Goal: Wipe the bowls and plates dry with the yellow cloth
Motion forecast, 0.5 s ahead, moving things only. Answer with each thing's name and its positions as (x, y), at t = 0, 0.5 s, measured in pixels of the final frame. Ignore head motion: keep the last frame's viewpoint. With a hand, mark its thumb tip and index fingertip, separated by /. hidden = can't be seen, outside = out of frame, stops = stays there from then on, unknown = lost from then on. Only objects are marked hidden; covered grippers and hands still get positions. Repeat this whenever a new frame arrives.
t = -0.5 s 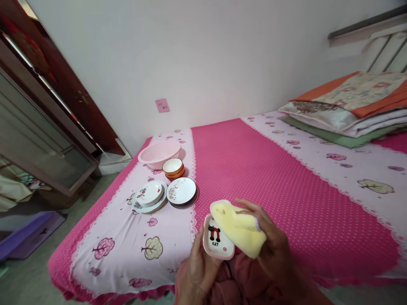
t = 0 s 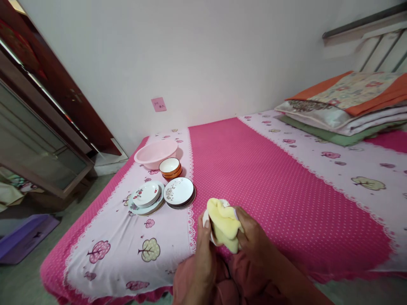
yellow cloth: (224, 224) (234, 235)
right hand: (232, 226)/(222, 214) (239, 221)/(233, 221)

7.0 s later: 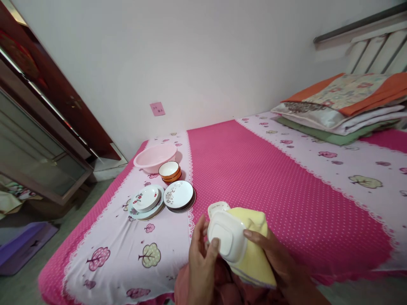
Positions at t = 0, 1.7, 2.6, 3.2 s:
square cat-print dish: (227, 236) (213, 214) (212, 212) (211, 211)
yellow cloth: (253, 246) (220, 194) (226, 215) (238, 229)
left hand: (216, 236)/(206, 218) (210, 228)/(210, 209) (203, 214)/(216, 204) (198, 209)/(203, 194)
right hand: (244, 228)/(233, 214) (229, 205)/(213, 184) (215, 225)/(203, 211) (241, 248)/(229, 231)

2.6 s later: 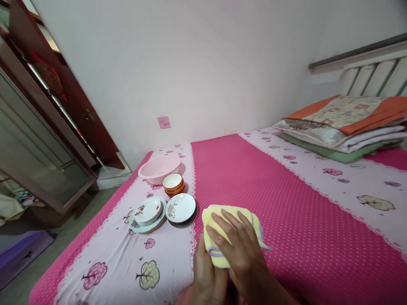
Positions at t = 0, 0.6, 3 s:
yellow cloth: (230, 233) (243, 249) (229, 238)
left hand: (206, 231)/(220, 221) (201, 225)/(207, 209) unknown
right hand: (220, 243)/(207, 227) (246, 271)/(233, 251) (234, 251)/(223, 232)

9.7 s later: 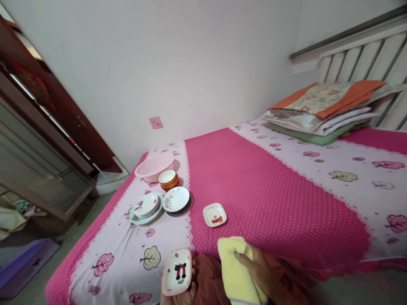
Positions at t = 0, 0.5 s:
right hand: (255, 277)/(249, 261) (235, 256)/(234, 251)

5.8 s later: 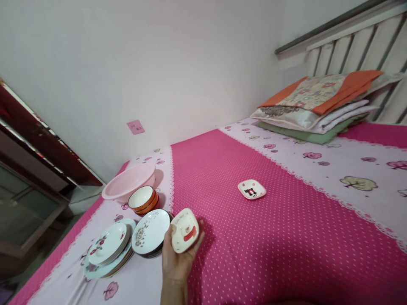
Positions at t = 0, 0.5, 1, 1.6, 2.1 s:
square bear-print dish: (184, 230) (178, 226) (170, 229) (177, 232) (179, 250)
yellow cloth: hidden hidden (214, 222) (186, 223) (178, 234)
left hand: (174, 225)/(181, 216) (161, 228)/(167, 215) (149, 231)/(158, 216) (158, 227)/(171, 215) (174, 232)/(183, 218)

